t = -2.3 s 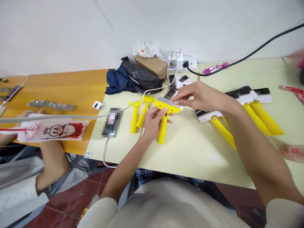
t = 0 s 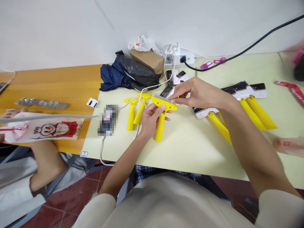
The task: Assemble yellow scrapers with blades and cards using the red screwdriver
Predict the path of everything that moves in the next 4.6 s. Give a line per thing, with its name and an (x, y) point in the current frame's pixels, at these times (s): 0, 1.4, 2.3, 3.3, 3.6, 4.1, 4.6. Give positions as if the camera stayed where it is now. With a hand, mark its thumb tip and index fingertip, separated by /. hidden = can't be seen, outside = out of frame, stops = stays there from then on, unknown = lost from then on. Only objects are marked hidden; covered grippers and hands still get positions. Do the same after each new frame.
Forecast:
yellow scraper handle: (161, 117) (162, 117) (148, 109) (150, 111) (152, 111) (155, 113) (156, 114)
metal scraper blade: (166, 99) (167, 100) (144, 89) (147, 91) (151, 92) (155, 94) (156, 94)
left hand: (165, 105)/(166, 103) (165, 106)/(167, 105) (143, 95)/(145, 96) (149, 96)/(149, 98) (151, 97)/(151, 100) (154, 99)/(154, 102) (155, 99)/(156, 101)
right hand: (173, 103)/(168, 105) (175, 103)/(171, 108) (165, 112)/(163, 112) (169, 110)/(168, 113) (170, 108)/(169, 111) (174, 108)/(173, 110) unknown

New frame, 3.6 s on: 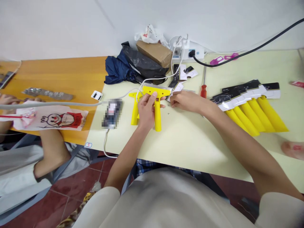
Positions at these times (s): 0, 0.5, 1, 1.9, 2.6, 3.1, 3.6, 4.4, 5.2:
yellow scraper handle: (157, 106) (160, 109) (161, 109) (164, 110) (163, 111) (151, 104) (159, 108) (171, 119) (171, 118)
metal scraper blade: (157, 86) (161, 89) (163, 89) (164, 91) (165, 91) (146, 82) (161, 88) (181, 102) (182, 101)
left hand: (157, 91)/(156, 95) (161, 94)/(160, 97) (161, 94)/(162, 96) (165, 96)/(165, 99) (165, 97)/(166, 98) (146, 88)/(146, 92) (162, 94)/(160, 99) (179, 107)/(179, 105) (179, 107)/(179, 108)

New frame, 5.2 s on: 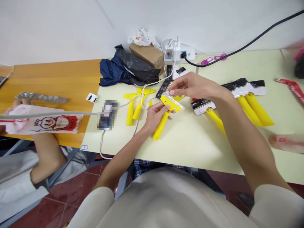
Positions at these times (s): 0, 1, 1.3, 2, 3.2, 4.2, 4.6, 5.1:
yellow scraper handle: (165, 117) (166, 107) (167, 105) (168, 103) (170, 116) (169, 118) (167, 117) (165, 114)
metal scraper blade: (174, 100) (176, 98) (176, 96) (176, 97) (180, 97) (183, 100) (180, 99) (179, 87)
left hand: (171, 106)/(172, 106) (171, 113)/(174, 100) (165, 113)/(176, 101) (165, 113)/(173, 102) (175, 107)/(171, 106) (174, 107)/(174, 105) (173, 107)/(172, 103) (168, 103)/(167, 101)
right hand: (169, 96)/(169, 95) (165, 98)/(170, 96) (166, 96)/(166, 90) (169, 93)/(164, 86) (183, 98)/(184, 98) (184, 101)/(187, 101) (182, 101)/(185, 101) (183, 88)/(186, 88)

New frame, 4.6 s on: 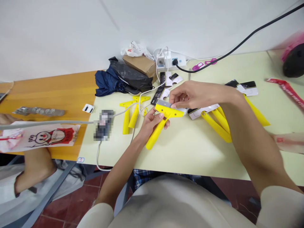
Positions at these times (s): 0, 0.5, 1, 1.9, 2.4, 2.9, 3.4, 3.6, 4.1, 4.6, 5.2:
yellow scraper handle: (161, 125) (158, 122) (152, 121) (152, 121) (152, 121) (153, 121) (156, 122) (156, 122) (158, 123) (155, 122) (155, 121)
metal scraper blade: (172, 106) (169, 95) (170, 95) (170, 97) (169, 98) (168, 102) (166, 104) (166, 104) (165, 104) (163, 103) (161, 101)
left hand: (165, 114)/(165, 110) (160, 111)/(160, 108) (151, 106)/(151, 108) (152, 107)/(152, 109) (153, 107)/(152, 111) (154, 109)/(154, 109) (157, 111)/(159, 109) (157, 111)/(159, 108) (159, 111)/(159, 109) (157, 110)/(158, 108) (156, 109)/(157, 107)
right hand: (173, 108)/(176, 107) (172, 96)/(176, 95) (170, 99)/(171, 98) (168, 97)/(171, 97) (167, 100)/(170, 98) (167, 103)/(169, 102) (167, 105)/(169, 108) (165, 104)/(168, 106) (164, 104)/(167, 107) (162, 104)/(164, 106) (160, 101)/(162, 104)

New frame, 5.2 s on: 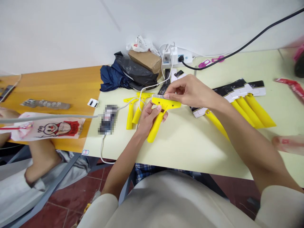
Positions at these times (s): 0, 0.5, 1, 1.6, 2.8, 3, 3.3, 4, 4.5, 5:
yellow scraper handle: (160, 117) (142, 108) (149, 111) (147, 107) (164, 116) (165, 118) (167, 125) (166, 143) (165, 145) (167, 125)
metal scraper blade: (167, 98) (139, 86) (149, 89) (143, 86) (168, 98) (168, 99) (166, 107) (171, 125) (172, 126) (173, 107)
small screw: hidden (162, 108) (163, 108) (164, 109) (174, 102) (176, 105) (174, 113) (176, 132) (176, 135) (178, 114)
left hand: (162, 105)/(162, 103) (137, 96)/(137, 97) (147, 98)/(145, 99) (142, 96)/(140, 96) (166, 106)/(162, 107) (167, 107)/(164, 106) (168, 114)/(164, 113) (168, 133)/(166, 131) (169, 135)/(166, 130) (172, 114)/(166, 113)
right hand: (166, 98)/(168, 101) (177, 106)/(175, 105) (174, 102)/(172, 103) (169, 109)/(169, 112) (177, 99)/(175, 100) (176, 104)/(175, 105) (176, 113)/(177, 113) (175, 133)/(181, 124) (176, 139)/(181, 127) (180, 115)/(182, 107)

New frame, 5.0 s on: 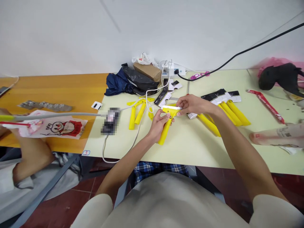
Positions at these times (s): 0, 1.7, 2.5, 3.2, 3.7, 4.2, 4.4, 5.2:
yellow scraper handle: (167, 123) (163, 113) (162, 113) stops
metal scraper blade: (172, 108) (164, 99) (164, 99) (162, 99) stops
red screwdriver: (188, 91) (191, 69) (185, 73) (182, 82) (179, 83) (178, 81) stops
small screw: (176, 114) (171, 96) (168, 98) (165, 99) stops
left hand: (172, 113)/(166, 113) (164, 105)/(159, 107) (163, 105)/(158, 107) stops
right hand: (178, 115)/(179, 108) (192, 83)/(184, 50) (188, 87)/(177, 56) (180, 91)/(169, 77) (177, 93)/(167, 74) (175, 89)/(169, 68) (177, 93)/(167, 65) (172, 91)/(167, 66)

